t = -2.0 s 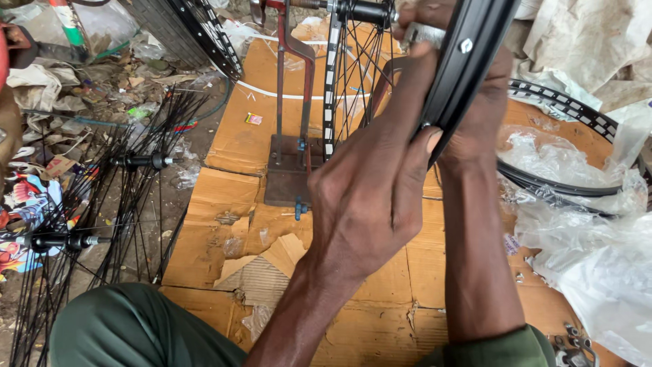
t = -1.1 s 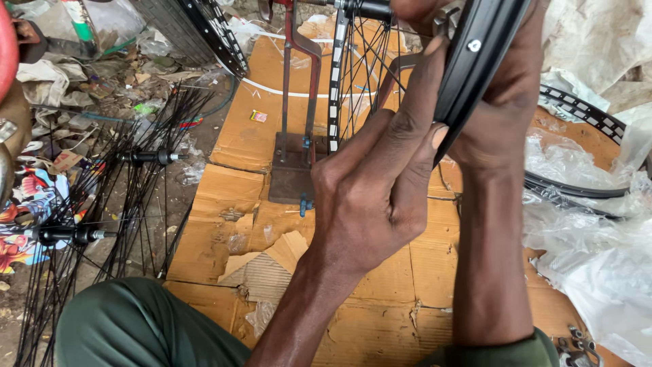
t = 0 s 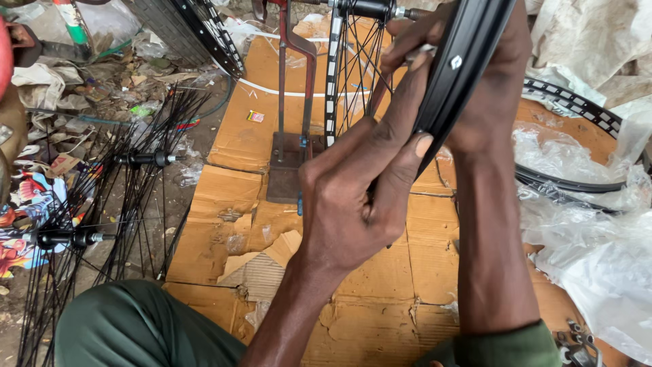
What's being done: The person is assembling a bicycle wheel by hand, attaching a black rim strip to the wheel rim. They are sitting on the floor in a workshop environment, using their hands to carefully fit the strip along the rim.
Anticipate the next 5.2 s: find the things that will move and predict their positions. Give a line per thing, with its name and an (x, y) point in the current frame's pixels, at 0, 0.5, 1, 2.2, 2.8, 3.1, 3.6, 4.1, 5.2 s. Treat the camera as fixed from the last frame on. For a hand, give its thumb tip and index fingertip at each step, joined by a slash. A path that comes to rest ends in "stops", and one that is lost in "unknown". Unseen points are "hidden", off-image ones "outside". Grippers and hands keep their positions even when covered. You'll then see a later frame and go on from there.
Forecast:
black spoked bicycle wheel: (450, 73) (454, 71) (458, 54) (461, 59) (454, 71) (450, 77) (440, 142) (422, 173) (414, 171)
left hand: (414, 136)/(408, 75) (406, 155)/(400, 101) (414, 138)/(406, 80) (435, 97)/(430, 29) (423, 116)/(415, 56) (423, 131)/(412, 67) (423, 191)/(428, 136) (324, 161)/(328, 185) (418, 186)/(406, 159)
right hand: (416, 53)/(439, 34) outside (414, 76)/(437, 33) (407, 20)/(470, 59) (416, 70)/(433, 53) (435, 88)/(448, 100) (399, 202)/(408, 198) (395, 194)/(407, 204) (388, 201)/(405, 197)

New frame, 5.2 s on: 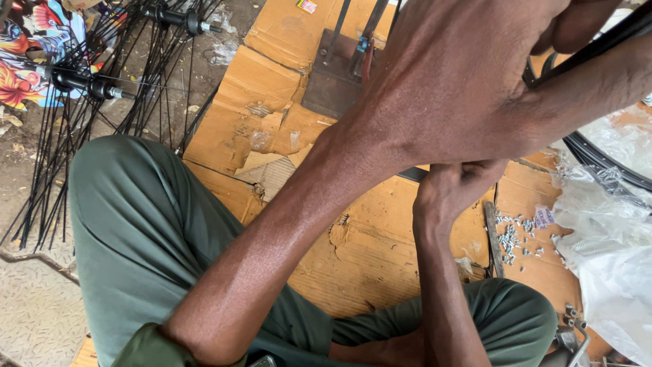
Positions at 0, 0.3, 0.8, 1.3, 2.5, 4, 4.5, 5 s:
black spoked bicycle wheel: (581, 56) (567, 91) (518, 101) (519, 104) (597, 54) (610, 42) (621, 77) (629, 29)
left hand: (597, 69)/(559, 44) (560, 47)/(518, 40) (359, 86)/(330, 134) (340, 138)/(361, 134) (592, 81)/(595, 15) (609, 101)/(505, 92) (606, 77)/(552, 64) (592, 78)/(594, 38)
right hand: (450, 131)/(469, 133) (456, 123)/(479, 115) (456, 124)/(474, 120) (456, 124)/(472, 123) (450, 142)/(469, 140) (445, 140)/(477, 129) (452, 134)/(474, 122) (444, 138)/(467, 127)

